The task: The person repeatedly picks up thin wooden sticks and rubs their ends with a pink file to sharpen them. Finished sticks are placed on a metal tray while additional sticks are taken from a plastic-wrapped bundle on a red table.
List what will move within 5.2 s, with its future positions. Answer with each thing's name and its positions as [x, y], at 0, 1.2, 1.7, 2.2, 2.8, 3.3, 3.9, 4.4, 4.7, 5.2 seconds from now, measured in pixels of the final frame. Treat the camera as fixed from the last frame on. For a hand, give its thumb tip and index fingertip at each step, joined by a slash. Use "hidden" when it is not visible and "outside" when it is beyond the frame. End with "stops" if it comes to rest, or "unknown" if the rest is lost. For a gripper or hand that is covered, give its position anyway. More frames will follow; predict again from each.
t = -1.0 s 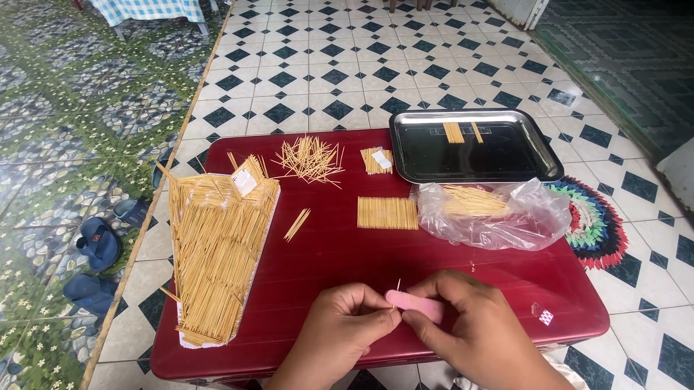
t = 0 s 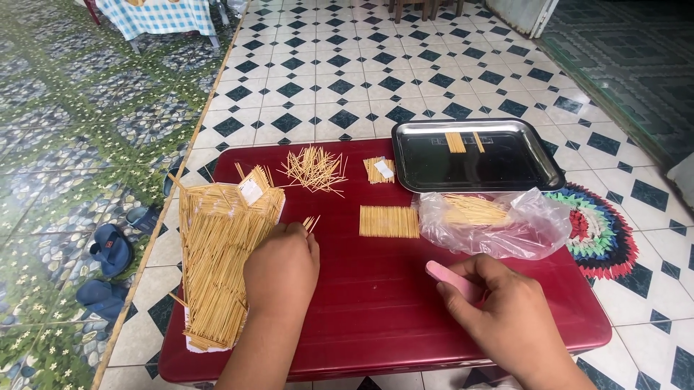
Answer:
pink nail file: [453, 281] [459, 291] [459, 291] [458, 290] [449, 275] [435, 290] [442, 280] [457, 285] [424, 314] [421, 317]
thin wooden stick: hidden hidden hidden [482, 160] [357, 286] [386, 304] [394, 298] [387, 304] [390, 309] [398, 314]
left hand: [305, 239]/[299, 249] [463, 212]/[478, 210] [463, 215]/[469, 207] [484, 176]/[482, 177] [352, 304]/[361, 308] [376, 322]/[398, 323] [388, 298]/[392, 304] [392, 304]/[395, 309] [394, 308]/[396, 314] [401, 315]/[403, 317]
right hand: [442, 290]/[451, 282] [457, 301]/[462, 300] [456, 302]/[459, 298] [457, 302]/[462, 298] [458, 274]/[433, 267] [440, 293]/[419, 288] [447, 287]/[426, 279] [449, 301]/[438, 282] [394, 360]/[397, 280] [398, 353]/[399, 288]

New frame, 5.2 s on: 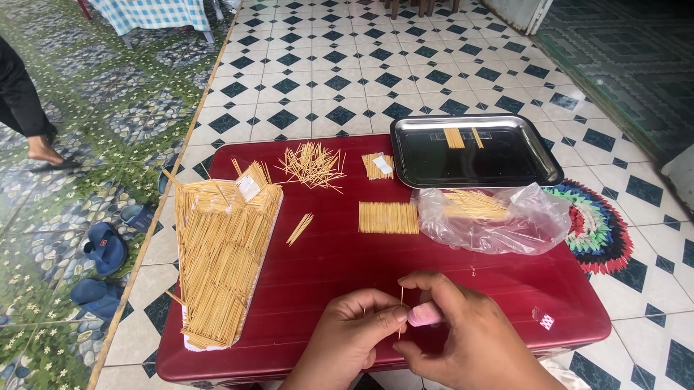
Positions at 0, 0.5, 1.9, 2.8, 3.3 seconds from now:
pink nail file: [425, 314] [424, 314] [421, 302] [427, 295] [429, 293]
thin wooden stick: [401, 311] [401, 311] [392, 320] [375, 291] [384, 295]
left hand: [404, 312]/[407, 315] [404, 312]/[406, 316] [398, 307]/[409, 314] [381, 293]/[383, 297] [387, 289]/[386, 295]
right hand: [402, 350]/[403, 285] [403, 351]/[403, 286] [415, 321]/[401, 291] [424, 304]/[409, 299] [418, 305]/[412, 275]

